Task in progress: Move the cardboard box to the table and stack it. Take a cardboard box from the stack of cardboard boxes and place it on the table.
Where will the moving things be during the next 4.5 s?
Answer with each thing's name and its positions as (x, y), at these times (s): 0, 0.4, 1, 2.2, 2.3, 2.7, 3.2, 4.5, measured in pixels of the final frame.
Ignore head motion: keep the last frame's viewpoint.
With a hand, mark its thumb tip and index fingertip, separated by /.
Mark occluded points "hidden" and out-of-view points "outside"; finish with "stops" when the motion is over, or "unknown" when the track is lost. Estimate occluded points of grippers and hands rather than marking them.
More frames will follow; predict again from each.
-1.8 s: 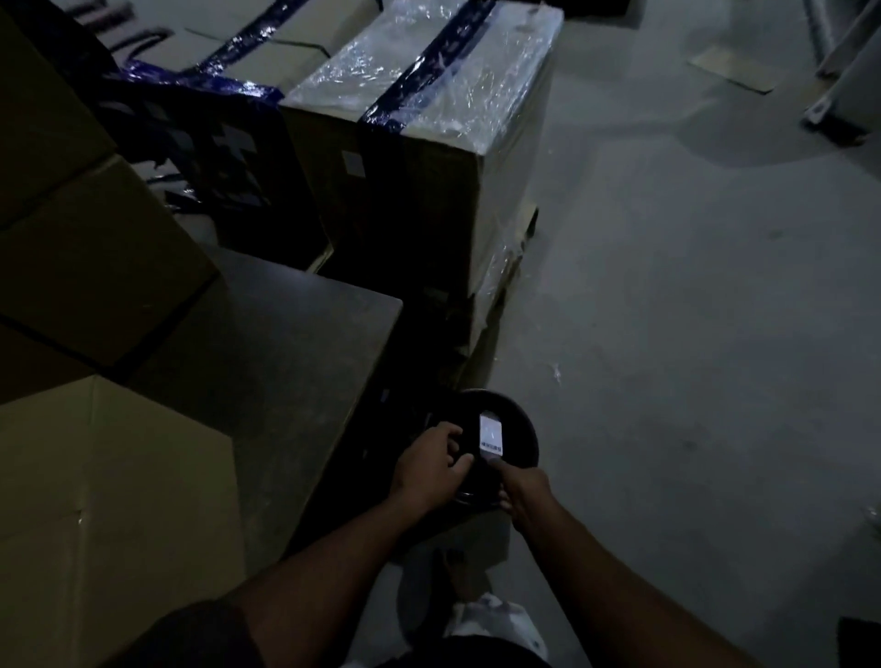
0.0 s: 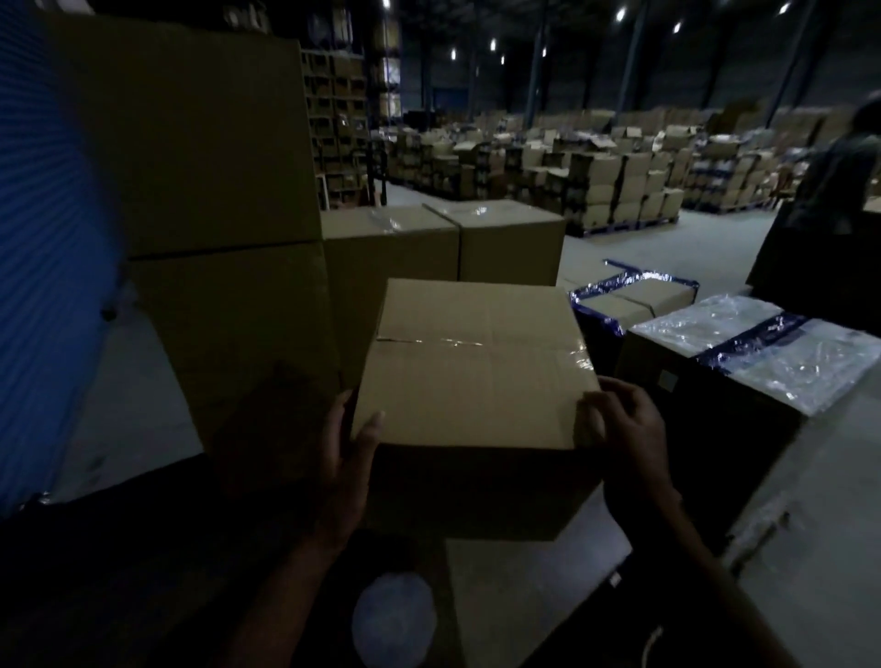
taped brown cardboard box: (476, 399) (457, 287) (427, 108) (381, 157) (389, 173) stops
taped brown cardboard box: hidden hidden hidden (259, 279) (259, 279) (259, 279) (259, 279) outside

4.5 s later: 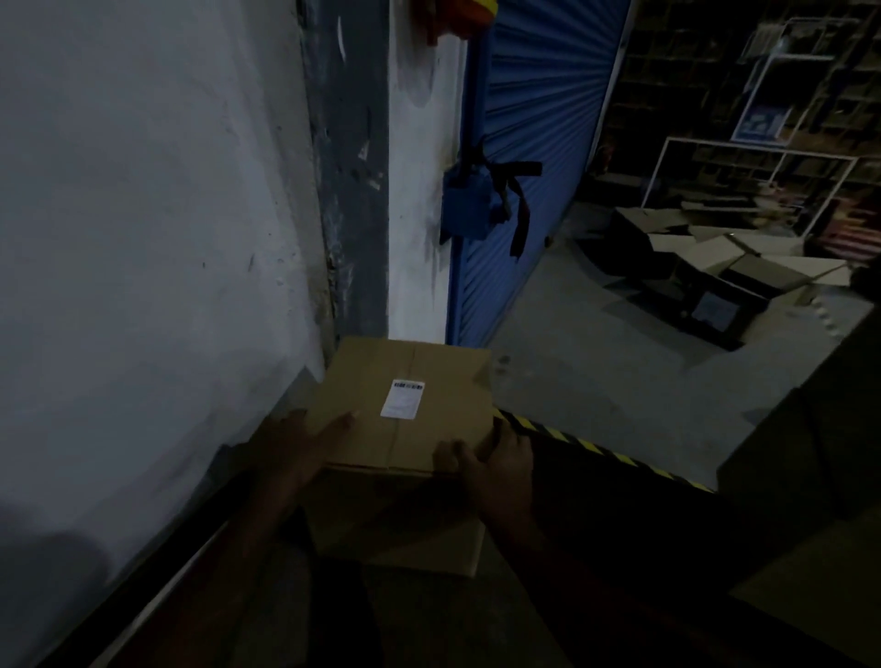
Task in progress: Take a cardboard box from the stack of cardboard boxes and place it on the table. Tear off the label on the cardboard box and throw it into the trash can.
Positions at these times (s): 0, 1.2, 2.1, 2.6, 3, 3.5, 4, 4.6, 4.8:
taped brown cardboard box: (402, 448) outside outside outside outside outside outside outside outside
white barcode label: (403, 399) outside outside stops
left hand: (356, 409)/(302, 410) outside unknown

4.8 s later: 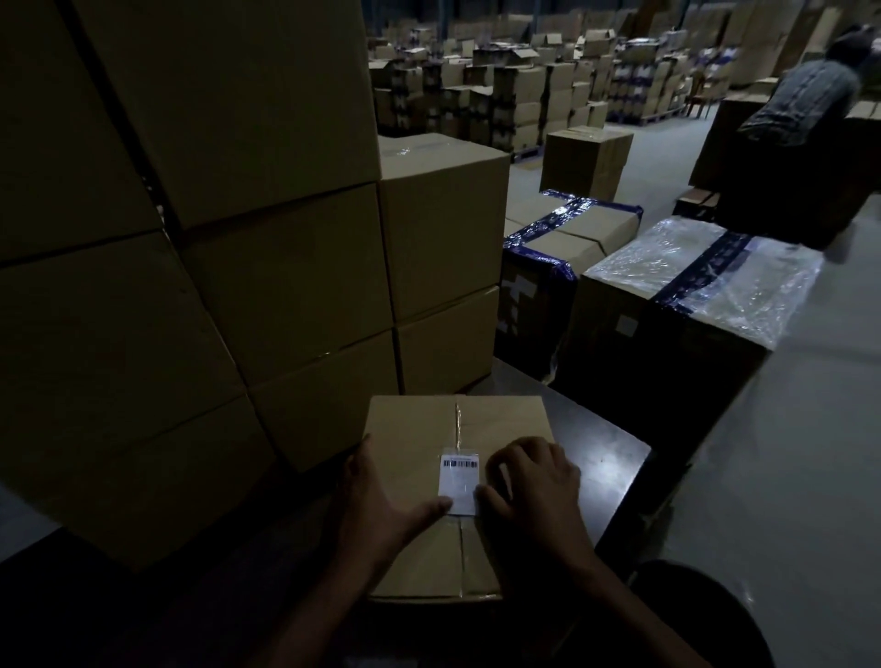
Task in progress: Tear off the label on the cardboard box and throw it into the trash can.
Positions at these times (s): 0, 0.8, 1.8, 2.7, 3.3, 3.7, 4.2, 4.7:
taped brown cardboard box: (458, 504) (499, 504) (499, 501) (499, 501) (493, 496) stops
white barcode label: (458, 485) (480, 475) (479, 467) stops
left hand: (451, 502)/(368, 431) (475, 478)/(401, 413) (487, 474)/(410, 413) (489, 474)/(410, 404) (471, 471)/(388, 418) (474, 471)/(389, 419) (476, 470)/(389, 416) (469, 473)/(388, 419)
right hand: (480, 485)/(493, 467) (493, 448)/(498, 429) (483, 459)/(481, 445) (492, 497)/(506, 472) (480, 471)/(484, 453) (474, 470)/(481, 448) (474, 472)/(481, 448) (513, 499)/(524, 474)

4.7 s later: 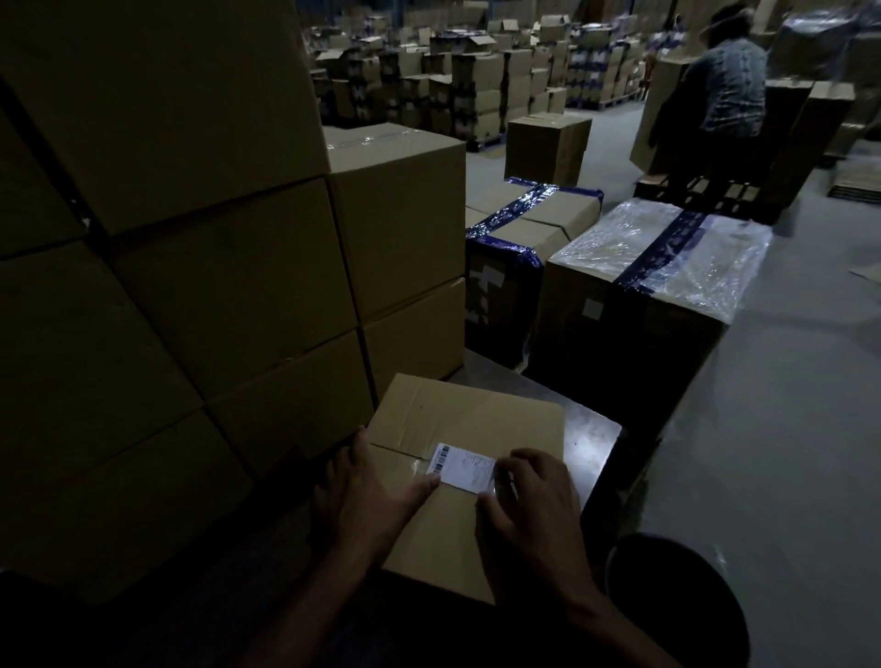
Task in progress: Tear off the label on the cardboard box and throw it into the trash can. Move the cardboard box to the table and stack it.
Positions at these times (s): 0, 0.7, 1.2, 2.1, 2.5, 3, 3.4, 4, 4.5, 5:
taped brown cardboard box: (461, 490) (455, 487) (447, 481) (447, 481) (447, 481) (447, 481) (447, 481) (447, 481) (452, 482) (483, 478)
white barcode label: (463, 468) (465, 462) (458, 465) (500, 435) (601, 469) (781, 576) (801, 581) hidden hidden hidden
left hand: (441, 470)/(355, 422) (458, 485)/(376, 429) (457, 479)/(379, 429) (401, 444)/(384, 419) (477, 444)/(466, 410) (730, 553)/(705, 523) (737, 569)/(714, 539) (692, 453)/(668, 427) (545, 517)/(478, 510) (517, 535)/(405, 528)
right hand: (486, 493)/(497, 466) (486, 445)/(493, 439) (488, 443)/(493, 449) (512, 424)/(512, 437) (598, 476)/(595, 474) (737, 596)/(728, 594) (756, 606)/(759, 614) (659, 471)/(659, 469) (523, 402)/(519, 380) (579, 431)/(567, 429)

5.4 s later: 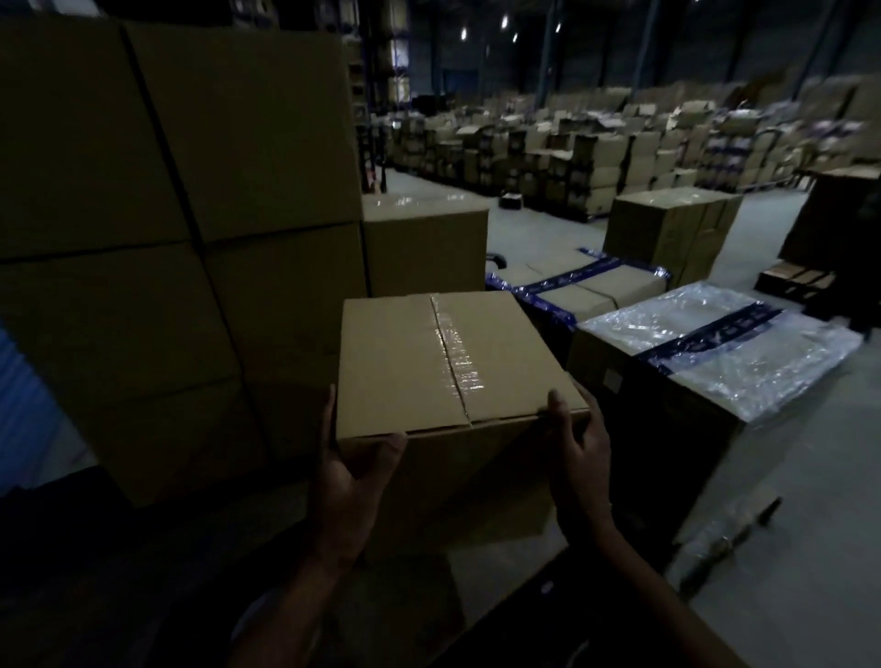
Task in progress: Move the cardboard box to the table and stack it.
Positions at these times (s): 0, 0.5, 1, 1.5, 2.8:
taped brown cardboard box: (454, 406) (491, 250) (482, 118) (433, 116) (424, 141)
left hand: (402, 441)/(339, 389) (432, 245)/(387, 214) (452, 92)/(393, 30) (413, 73)/(370, 3) (392, 90)/(356, 18)
right hand: (558, 394)/(565, 375) (629, 204)/(628, 201) (590, 50)/(585, 65) (518, 25)/(509, 48) (478, 68)/(487, 79)

